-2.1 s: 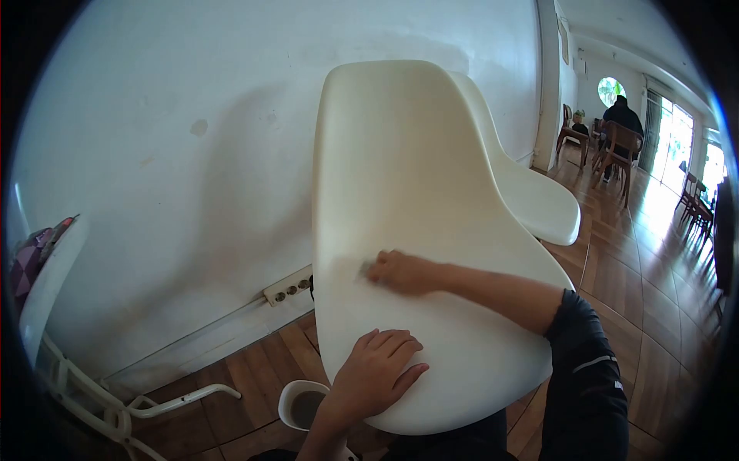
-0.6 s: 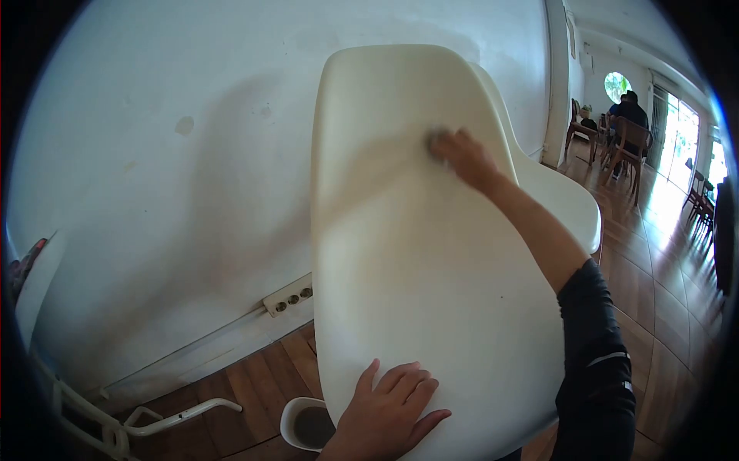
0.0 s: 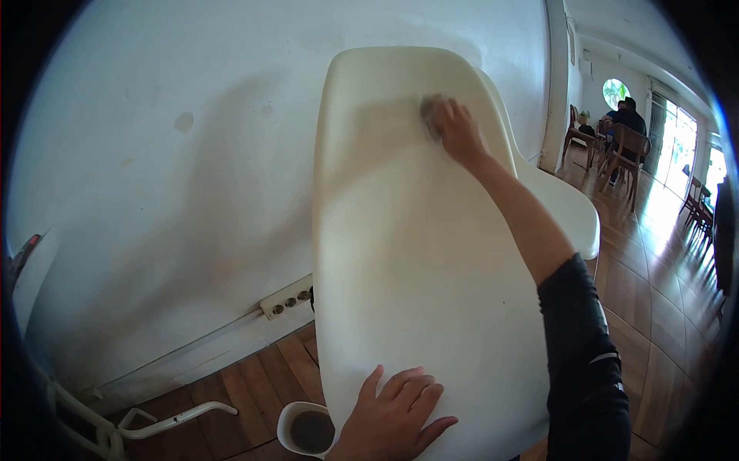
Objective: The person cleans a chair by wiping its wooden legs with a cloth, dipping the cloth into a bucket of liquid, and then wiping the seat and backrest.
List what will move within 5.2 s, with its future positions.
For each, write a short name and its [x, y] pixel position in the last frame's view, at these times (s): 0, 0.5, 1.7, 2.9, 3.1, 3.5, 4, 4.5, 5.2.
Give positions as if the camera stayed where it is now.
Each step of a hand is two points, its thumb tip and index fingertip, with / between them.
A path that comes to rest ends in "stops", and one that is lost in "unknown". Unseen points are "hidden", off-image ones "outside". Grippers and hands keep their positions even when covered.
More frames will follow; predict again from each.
small grey-white cleaning pad: [433, 116] [409, 189] [408, 107] [463, 148] [431, 211] [340, 285] [511, 226] [346, 302] [512, 243]
left hand: [454, 418]/[439, 388] [446, 411]/[432, 387] [451, 419]/[436, 387] [457, 415]/[443, 387] [452, 411]/[439, 385] [449, 412]/[442, 388] [445, 405]/[441, 390] [446, 408]/[426, 415] [447, 405]/[423, 413]
right hand: [440, 122]/[427, 104] [414, 215]/[398, 185] [385, 130]/[402, 87] [437, 173]/[451, 128] [401, 238]/[419, 194] [337, 316]/[331, 271] [497, 254]/[499, 221] [335, 330]/[336, 286] [497, 267]/[497, 238]

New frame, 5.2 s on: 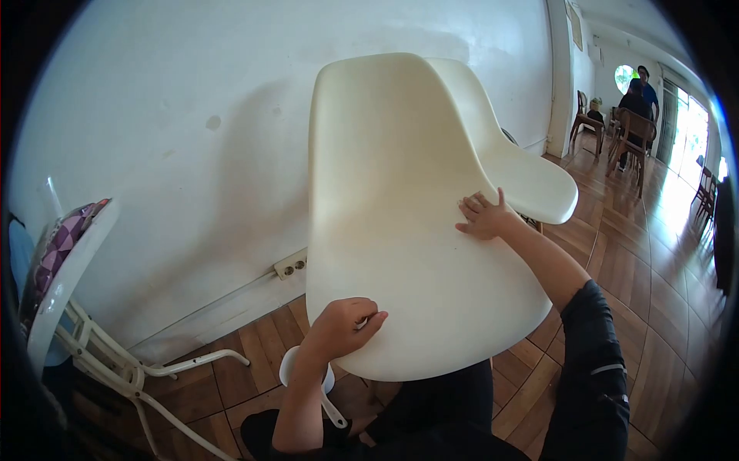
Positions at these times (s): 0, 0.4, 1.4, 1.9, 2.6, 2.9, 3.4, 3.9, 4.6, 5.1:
small grey-white cleaning pad: [472, 207] [447, 168] [376, 80] [377, 88] [379, 99] [380, 110] [381, 130] [382, 124] [382, 141] [376, 112]
left hand: [384, 313]/[367, 319] [387, 306]/[372, 311] [391, 318]/[390, 297] stops
right hand: [457, 226]/[461, 204] [437, 253]/[428, 250] [354, 95]/[363, 68] unknown

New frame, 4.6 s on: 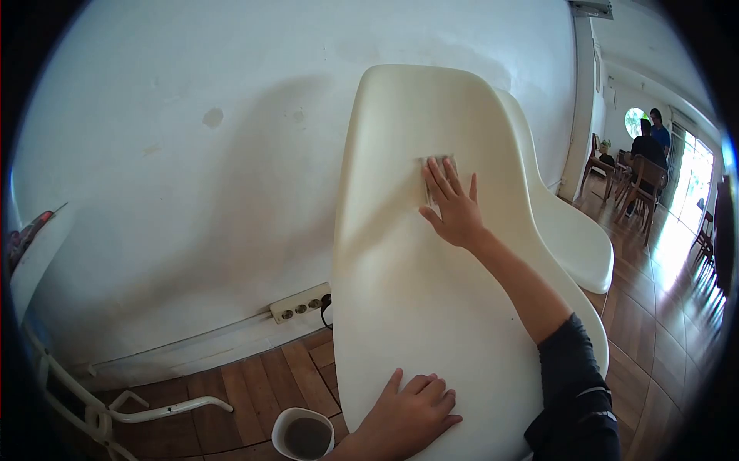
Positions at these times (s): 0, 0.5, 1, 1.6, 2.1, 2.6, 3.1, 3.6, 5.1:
small grey-white cleaning pad: [438, 177] [435, 139] [431, 102] [406, 98] [421, 204] [424, 104] [446, 127] [464, 168] [399, 128]

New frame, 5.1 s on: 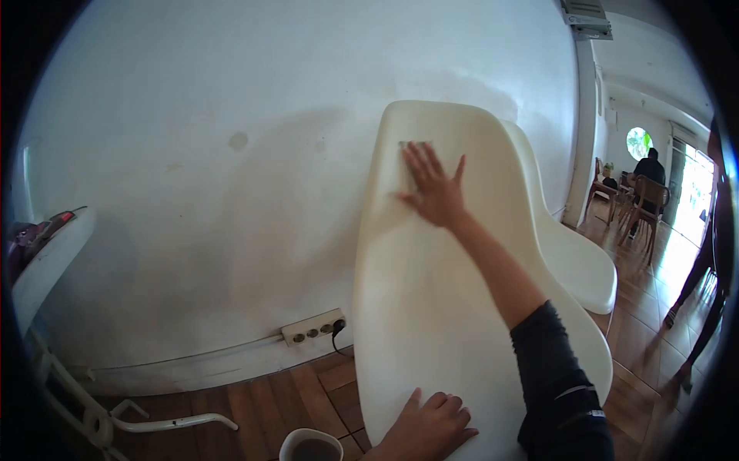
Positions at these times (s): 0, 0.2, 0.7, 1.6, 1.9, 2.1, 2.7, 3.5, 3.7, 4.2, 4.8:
small grey-white cleaning pad: [417, 163] [463, 127] [412, 101] [478, 131] [490, 156] [413, 187] [513, 203] [380, 313] [440, 287] [537, 296] [417, 398]
left hand: [472, 435]/[459, 422] [472, 436]/[459, 423] [470, 437]/[459, 424] [472, 435]/[459, 421] [468, 436]/[459, 423] [471, 429]/[462, 414] [469, 424]/[460, 414] [471, 407]/[448, 415] [444, 425]/[428, 440] outside outside
right hand: [398, 192]/[407, 148] [431, 141]/[451, 111] [384, 104]/[403, 95] [457, 142]/[469, 114] [456, 163]/[484, 136] [378, 212]/[404, 167] [484, 222]/[500, 186] [374, 338]/[369, 301] [426, 304]/[428, 276] [516, 311]/[525, 285] [422, 435]/[405, 386]

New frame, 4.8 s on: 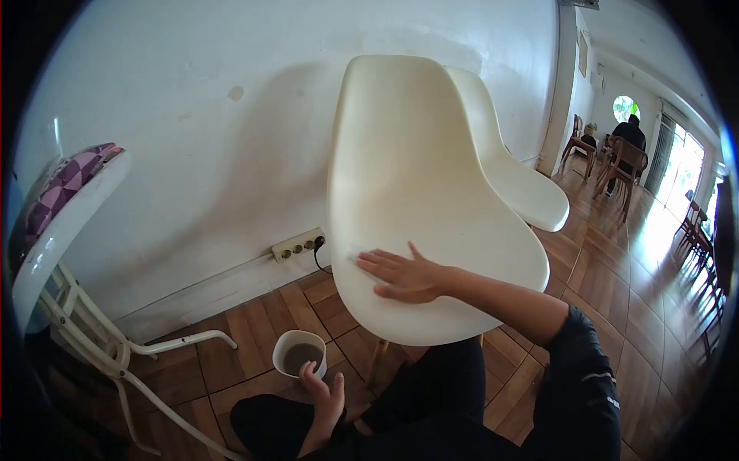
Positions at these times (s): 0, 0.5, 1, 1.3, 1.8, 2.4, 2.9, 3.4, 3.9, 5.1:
small grey-white cleaning pad: [369, 262] [496, 239] [398, 272] [386, 277] [433, 209] [365, 313] [536, 275] [357, 298] [443, 318] [366, 306]
left hand: [340, 374]/[313, 360] [347, 376]/[323, 361] [338, 382]/[315, 368] [348, 380]/[325, 364] [337, 394]/[314, 379] [359, 384]/[338, 367] unknown
right hand: [373, 289]/[362, 257] [477, 245]/[487, 227] [395, 295]/[388, 265] [395, 303]/[382, 274] [412, 214]/[423, 196] [377, 361]/[351, 313] [516, 300]/[528, 261] [330, 329]/[340, 285] [431, 354]/[431, 315] [339, 351]/[348, 301]

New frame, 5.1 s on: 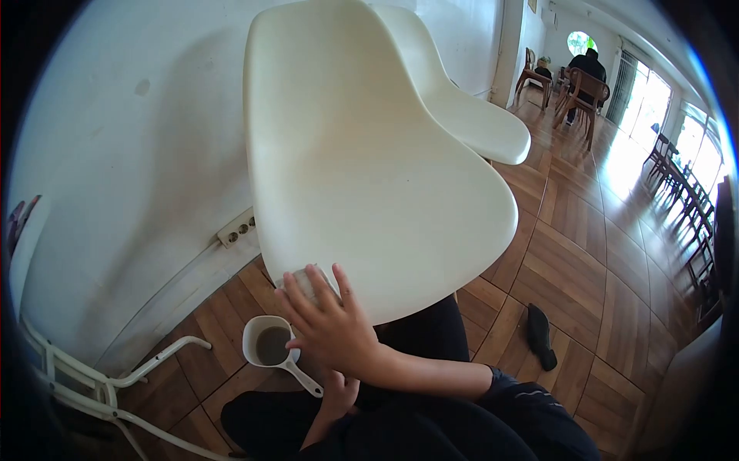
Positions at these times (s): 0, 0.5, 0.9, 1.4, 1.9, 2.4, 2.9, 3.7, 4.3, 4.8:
small grey-white cleaning pad: [305, 288] [471, 248] [433, 154] [316, 176] [290, 274] [388, 380] [383, 382] outside outside [390, 396]
white plastic water dipper with handle: [270, 342] [270, 342] [270, 342] [270, 342] [269, 343] [267, 345] [267, 366] outside outside outside
left hand: [361, 368]/[342, 343] [356, 362]/[335, 345] [351, 368]/[328, 352] [333, 378]/[310, 365] [306, 364]/[295, 365] [293, 360]/[300, 366] [296, 386]/[303, 395] outside outside [286, 442]/[267, 437]
right hand: [288, 344]/[283, 287] [459, 289]/[459, 237] [414, 167]/[420, 150] [302, 190]/[305, 167] [310, 321]/[274, 270] [402, 383]/[375, 372] [390, 383]/[370, 375] outside outside [400, 396]/[375, 380]

